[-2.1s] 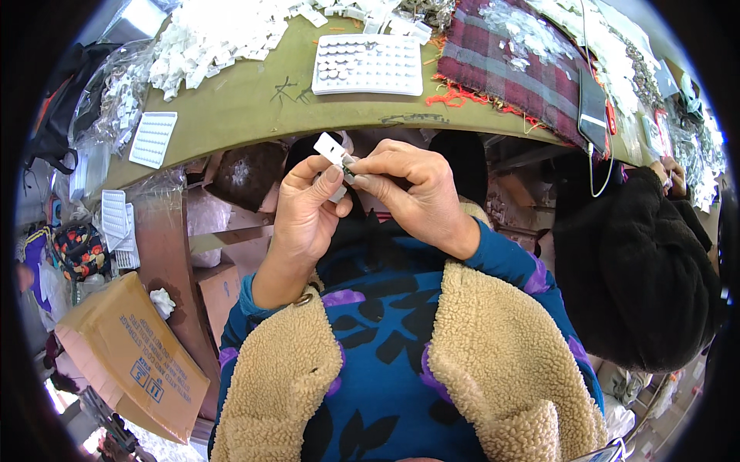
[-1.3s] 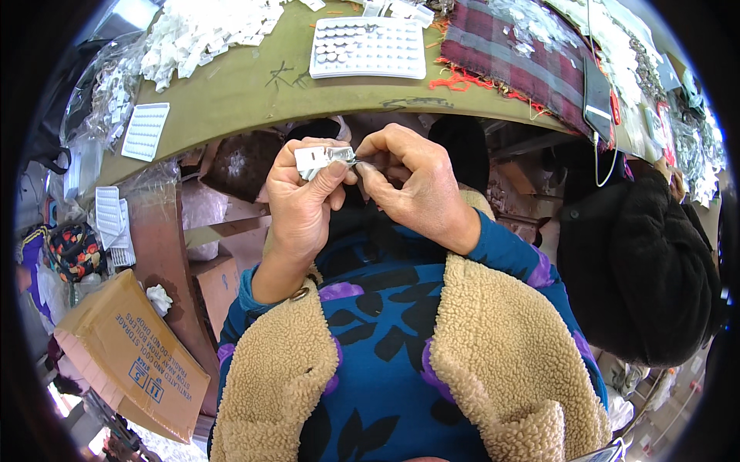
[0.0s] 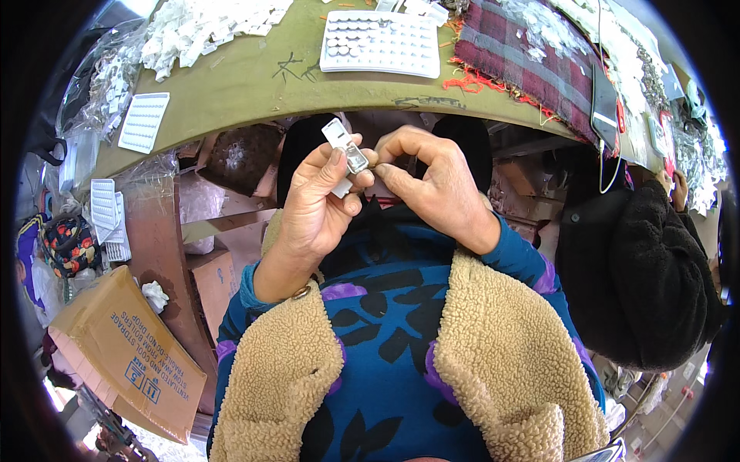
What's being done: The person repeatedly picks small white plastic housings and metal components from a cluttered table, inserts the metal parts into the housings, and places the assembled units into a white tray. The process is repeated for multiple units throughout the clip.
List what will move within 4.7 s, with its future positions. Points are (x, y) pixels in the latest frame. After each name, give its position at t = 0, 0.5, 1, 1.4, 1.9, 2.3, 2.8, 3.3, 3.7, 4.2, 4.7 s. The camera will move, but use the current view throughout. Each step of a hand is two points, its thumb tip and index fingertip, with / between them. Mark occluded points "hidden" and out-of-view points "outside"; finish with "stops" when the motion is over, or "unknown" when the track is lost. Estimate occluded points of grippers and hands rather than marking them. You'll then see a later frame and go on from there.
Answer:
white plastic housing: (346, 147) (341, 134) (357, 143) (353, 142) (350, 136) (339, 131) (355, 143) (339, 133) (342, 147) (345, 142) (351, 152)
coiled wire with small circuit board: hidden hidden hidden (373, 156) (377, 161) (367, 155) (382, 181) (375, 169) (370, 161) (374, 160) (376, 190)
small silver button cell: hidden hidden hidden hidden hidden (397, 56) (355, 146) hidden hidden hidden hidden
left hand: (331, 151)/(354, 135) (346, 154)/(353, 140) (351, 154)/(365, 137) (346, 152)/(359, 142) (343, 147)/(358, 135) (330, 142)/(342, 132) (340, 156)/(352, 144) (339, 145)/(348, 143) (342, 154)/(354, 148) (339, 149)/(354, 142) (342, 162)/(353, 167)
right hand: (379, 160)/(386, 156) (356, 147)/(360, 133) (414, 46)/(397, 32) (412, 38)/(413, 29) (414, 28)/(402, 19) (403, 61)/(404, 52) (374, 159)/(361, 142) (360, 162)/(340, 133) (407, 32)/(391, 19) (382, 110)/(380, 100) (368, 174)/(367, 165)

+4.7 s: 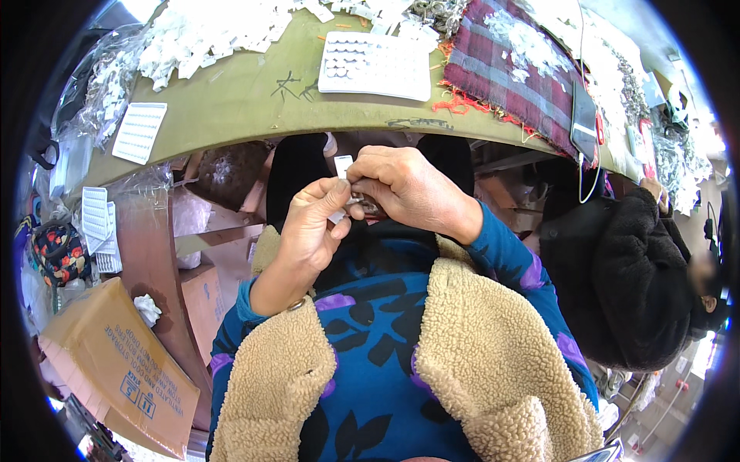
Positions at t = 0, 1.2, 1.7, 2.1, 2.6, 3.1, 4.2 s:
white plastic housing: (345, 170) (337, 183) (345, 191) hidden hidden hidden (332, 63)
coiled wire with small circuit board: (368, 207) hidden hidden (280, 347) (375, 165) (535, 105) (360, 93)
left hand: (336, 180)/(346, 185) (310, 172)/(338, 175) (329, 179)/(343, 179) outside (489, 387)/(500, 374) (646, 367)/(687, 304) (300, 64)/(327, 49)
right hand: (362, 191)/(360, 183) (345, 204)/(341, 177) (353, 208)/(368, 201) (496, 105)/(499, 102) (535, 76)/(534, 74) (490, 63)/(492, 56) (542, 58)/(542, 53)

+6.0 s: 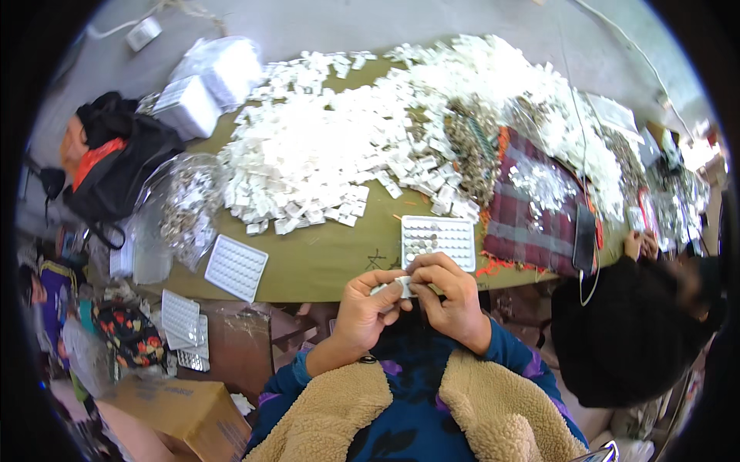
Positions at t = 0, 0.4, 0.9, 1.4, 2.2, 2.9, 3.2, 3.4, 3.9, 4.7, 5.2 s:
white plastic housing: (405, 286) (308, 233) hidden hidden hidden hidden hidden hidden hidden hidden hidden
left hand: (395, 282)/(403, 274) (302, 247)/(304, 226) (275, 197)/(257, 186) (425, 260)/(399, 230) (397, 183)/(394, 142) (400, 178)/(408, 142) (405, 165)/(427, 137) (429, 118)/(441, 108) (449, 118)/(460, 108) (442, 119)/(431, 118) (413, 159)/(415, 133)
right hand: (416, 284)/(417, 280) (450, 270)/(450, 259) (499, 259)/(499, 253) (466, 259)/(470, 238) (479, 258)/(477, 251) (477, 265)/(477, 257) (476, 265)/(476, 258) (475, 266)/(475, 259) (477, 269)/(477, 260) (481, 261)/(480, 255) (483, 253)/(481, 246)

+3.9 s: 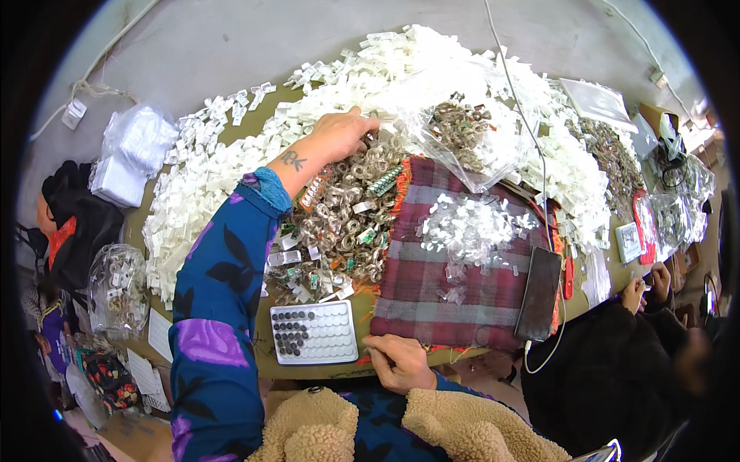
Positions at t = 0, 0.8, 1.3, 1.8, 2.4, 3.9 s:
coiled wire with green circuit board: hidden hidden hidden hidden (264, 298) (319, 403)
left hand: (358, 148)/(372, 131) (298, 179)/(289, 179) (272, 238)/(273, 203) (269, 254)/(269, 247) (259, 298)/(263, 298) (307, 394)/(301, 387)
right hand: (371, 348)/(368, 341) (379, 338)/(376, 333) (383, 328)/(380, 321) (383, 326)/(379, 319) (355, 343)/(350, 331) (314, 395)/(308, 376)

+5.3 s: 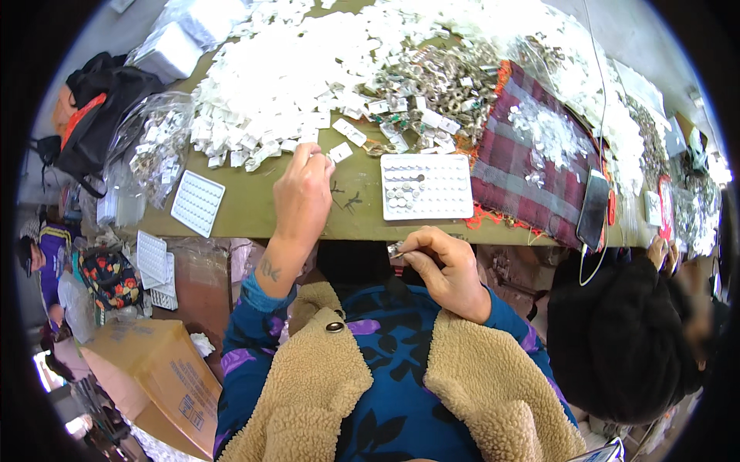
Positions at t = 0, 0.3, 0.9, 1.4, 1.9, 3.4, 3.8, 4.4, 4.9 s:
white plastic housing: hidden (382, 237) (341, 232) (349, 239) (353, 245) (338, 256) (339, 261) (370, 242) (369, 223)
coiled wire with green circuit board: (397, 254) (399, 249) (368, 249) (364, 245) (365, 249) (364, 261) (365, 265) (383, 258) (397, 252)
left hand: (330, 170)/(325, 172) (379, 247)/(371, 241) (348, 247)/(349, 230) (344, 247)/(351, 234) (348, 251)/(354, 244) (353, 260)/(342, 254) (347, 265)/(345, 256) (368, 262)/(374, 250) (360, 230)/(375, 228)
right hand: (406, 255)/(404, 248) (398, 237)/(396, 231) (377, 247)/(374, 241) (372, 246)/(370, 242) (372, 250)/(368, 250) (374, 265)/(372, 260) (369, 268)/(371, 270) (377, 262)/(382, 253) (435, 211)/(434, 200)

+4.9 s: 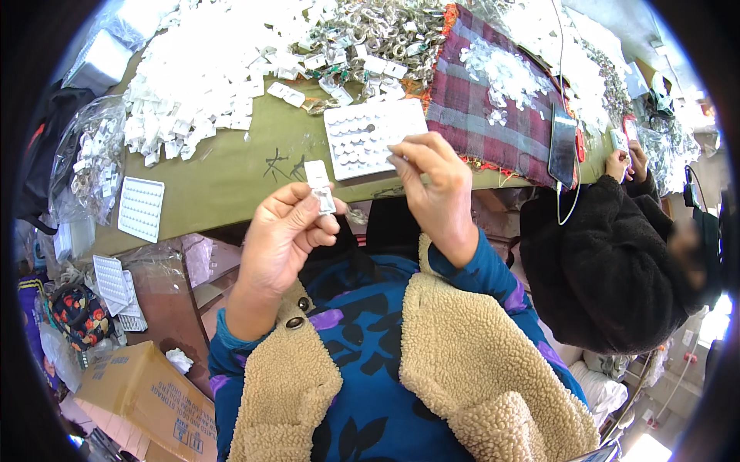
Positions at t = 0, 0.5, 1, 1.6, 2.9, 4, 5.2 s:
white plastic housing: (320, 187) (344, 203) (341, 200) (332, 195) (318, 185) (333, 254) (357, 258)
coiled wire with green circuit board: (356, 215) (362, 233) (360, 229) (356, 223) (348, 213) (355, 282) hidden
left hand: (311, 197)/(327, 192) (334, 207)/(347, 204) (330, 204)/(345, 198) (321, 210)/(334, 196) (314, 196)/(324, 185) (328, 263)/(336, 254) (334, 243)/(351, 249)
right hand: (391, 162)/(389, 150) (387, 145)/(383, 131) (390, 129)/(382, 117) (358, 206)/(351, 196) (386, 121)/(387, 113) (362, 260)/(346, 258) (360, 276)/(362, 264)

